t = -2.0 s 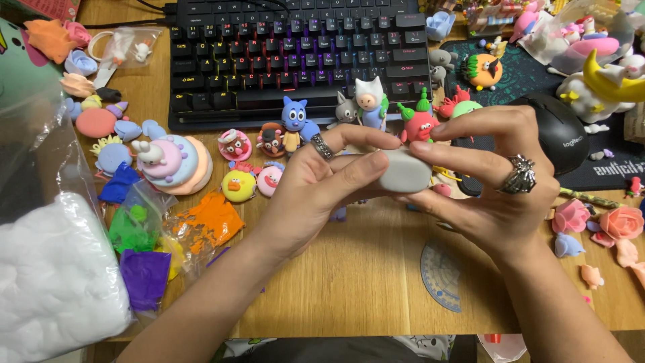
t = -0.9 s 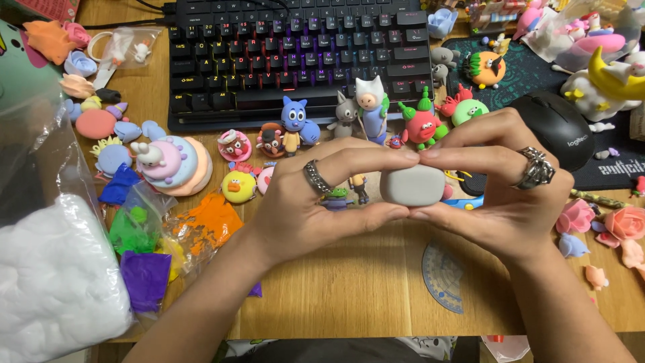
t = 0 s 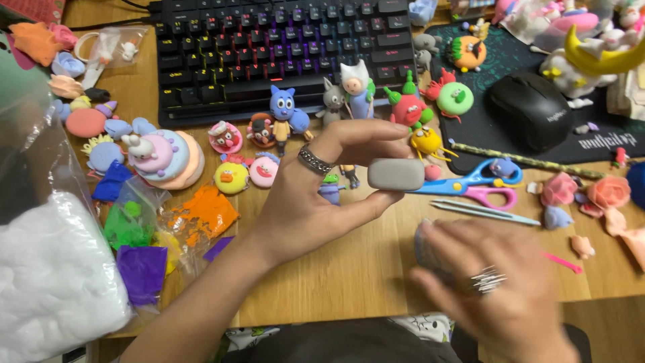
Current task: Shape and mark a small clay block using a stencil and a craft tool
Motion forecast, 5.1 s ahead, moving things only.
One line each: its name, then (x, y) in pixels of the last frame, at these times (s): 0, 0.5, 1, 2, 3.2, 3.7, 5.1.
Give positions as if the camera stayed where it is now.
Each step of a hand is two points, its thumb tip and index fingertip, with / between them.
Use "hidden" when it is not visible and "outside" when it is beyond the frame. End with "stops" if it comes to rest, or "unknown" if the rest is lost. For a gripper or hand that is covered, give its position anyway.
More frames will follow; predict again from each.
small gray clay block: (395, 174) (402, 256) (391, 257) (391, 257) (391, 257) (391, 257) (386, 254)
clear plastic protractor piece: (427, 252) (445, 294) (446, 299) (398, 264) (455, 245) (454, 242) (432, 253)
left hand: (403, 193)/(400, 137) (405, 275)/(421, 221) (380, 284)/(379, 228) (362, 283)/(381, 248) (386, 289)/(380, 239) (411, 286)/(398, 222) (383, 274)/(380, 237)
right hand: (418, 267)/(432, 228) (440, 324)/(441, 301) (455, 323)/(453, 259) (383, 280)/(416, 242) (438, 257)/(475, 231) (429, 249)/(475, 228) (418, 272)/(452, 233)

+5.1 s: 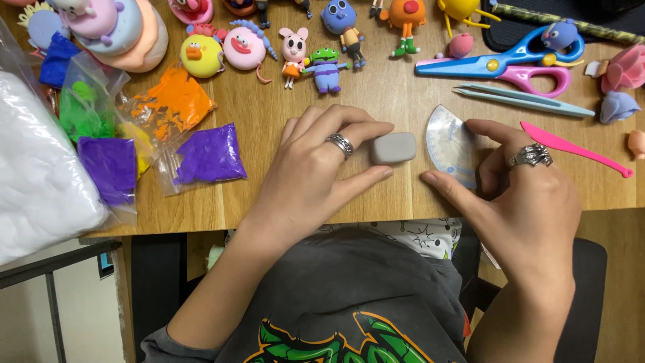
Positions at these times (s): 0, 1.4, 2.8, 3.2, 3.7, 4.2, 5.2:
clear plastic protractor piece: (450, 147) (402, 142) (441, 116) (472, 141) (425, 166) (423, 164) (415, 171)
left hand: (387, 173)/(387, 127) (357, 186)/(376, 159) (394, 175)/(384, 107) (400, 162)/(400, 105) (403, 168)/(400, 103) (402, 168)/(402, 106) (396, 175)/(403, 111)
right hand: (430, 176)/(476, 130) (416, 175)/(379, 119) (456, 150)/(449, 99) (466, 159)/(485, 108) (426, 174)/(420, 135) (422, 171)/(420, 132) (413, 182)/(416, 143)

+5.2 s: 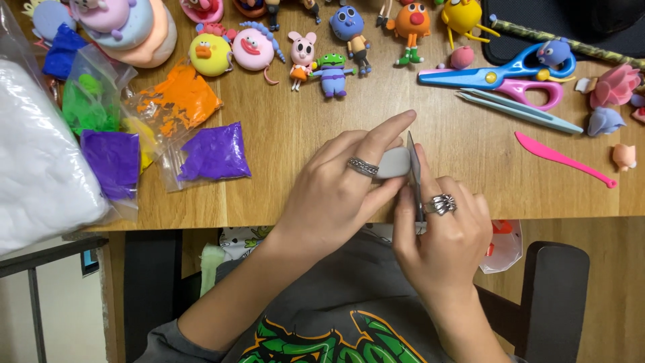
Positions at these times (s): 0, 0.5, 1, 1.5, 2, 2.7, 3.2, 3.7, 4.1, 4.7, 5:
small gray clay block: (392, 162) (392, 163) (391, 163) (391, 161) (394, 165) (410, 164) (411, 160) (410, 161) (407, 163) (410, 161) (407, 145)
clear plastic protractor piece: (415, 175) (418, 175) (415, 175) (418, 173) (461, 159) (445, 166) (435, 175) (435, 168) (441, 166) (448, 168) (447, 162)
left hand: (397, 179)/(408, 118) (400, 179)/(413, 118) (394, 178)/(406, 120) (398, 180)/(406, 118) (394, 190)/(417, 116) (420, 184)/(410, 124) (419, 177)/(430, 113) (416, 177)/(428, 116) (405, 185)/(403, 110) (407, 175)/(404, 143) (420, 179)/(407, 124)
right hand: (413, 186)/(417, 148) (414, 185)/(414, 146) (413, 181)/(413, 145) (417, 183)/(420, 146) (451, 180)/(461, 144) (444, 181)/(438, 146) (434, 187)/(430, 155) (434, 180)/(428, 154) (440, 179)/(438, 143) (444, 180)/(450, 145) (441, 177)/(445, 142)

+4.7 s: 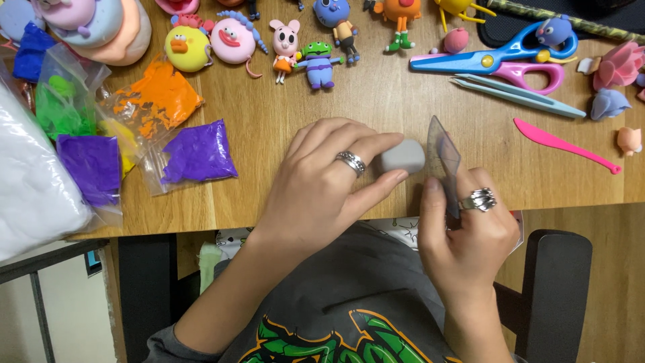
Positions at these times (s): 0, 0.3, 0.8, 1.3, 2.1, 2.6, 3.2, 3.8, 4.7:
small gray clay block: (402, 156) (398, 139) (399, 141) (397, 150) (378, 142) (376, 143) (375, 152) stops
clear plastic protractor piece: (443, 161) (442, 155) (425, 156) (472, 140) (408, 147) (407, 141) (379, 152) (371, 153) (380, 154)
left hand: (400, 171)/(396, 137) (414, 174)/(398, 116) (404, 159)/(403, 124) (409, 175)/(404, 131) (383, 159)/(385, 106) (383, 160)/(379, 101) (352, 176)/(350, 126) (342, 165)/(357, 151) (342, 167)/(363, 152)
right hand: (439, 174)/(444, 137) (437, 171)/(439, 134) (422, 164)/(430, 128) (459, 165)/(467, 127) (414, 162)/(408, 133) (416, 162)/(409, 131) (413, 153)/(382, 118) (400, 168)/(388, 121) (401, 176)/(398, 128)

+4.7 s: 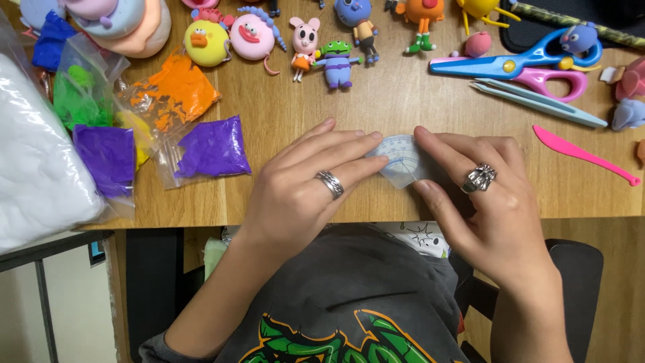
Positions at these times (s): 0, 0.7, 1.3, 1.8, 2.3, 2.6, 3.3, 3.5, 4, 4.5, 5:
small gray clay block: (398, 159) (397, 158) (390, 159) (390, 159) (390, 159) (390, 159) (390, 159) (390, 159) (398, 161) (399, 164) (423, 205)
clear plastic protractor piece: (401, 160) (484, 125) (397, 165) (384, 161) (472, 133) (388, 160) (455, 124) (463, 123) (450, 121) stops
left hand: (363, 172)/(384, 158) (392, 177)/(401, 115) (377, 194)/(381, 136) (364, 202)/(372, 163) (369, 192)/(369, 136) (366, 190)/(380, 155) (367, 192)/(354, 119) (385, 194)/(377, 110) (414, 180)/(429, 102) (416, 188)/(427, 114) (405, 225)/(414, 128)
right hand: (420, 183)/(420, 135) (497, 151)/(517, 104) (424, 183)/(425, 143) (412, 179)/(408, 139) (492, 159)/(499, 124) (414, 178)/(408, 140) (480, 150)/(481, 113) (488, 145)/(492, 118) (456, 138)/(469, 122) (457, 142)/(469, 120) (402, 267)/(437, 160)

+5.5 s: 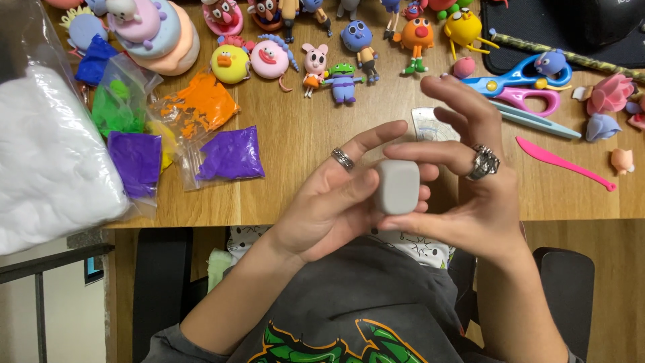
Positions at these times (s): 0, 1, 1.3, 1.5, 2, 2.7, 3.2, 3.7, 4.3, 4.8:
small gray clay block: (398, 187) (397, 181) (398, 171) (396, 169) (403, 177) (406, 184) (405, 186) (419, 195) (421, 198) (415, 188)
left hand: (372, 176)/(404, 128) (368, 177)/(418, 165) (372, 176)/(393, 130) (384, 189)/(372, 130) (391, 183)/(387, 123) (376, 173)/(386, 121) (378, 173)/(387, 131) (387, 178)/(397, 142) (396, 178)/(426, 177) (387, 163)/(424, 158)
right hand: (382, 227)/(395, 148) (375, 214)/(390, 145) (384, 217)/(413, 122) (389, 199)/(423, 136) (377, 198)/(395, 133) (375, 200)/(381, 148) (372, 208)/(372, 149) (374, 214)/(370, 156) (382, 218)/(374, 158) (378, 205)/(375, 151)

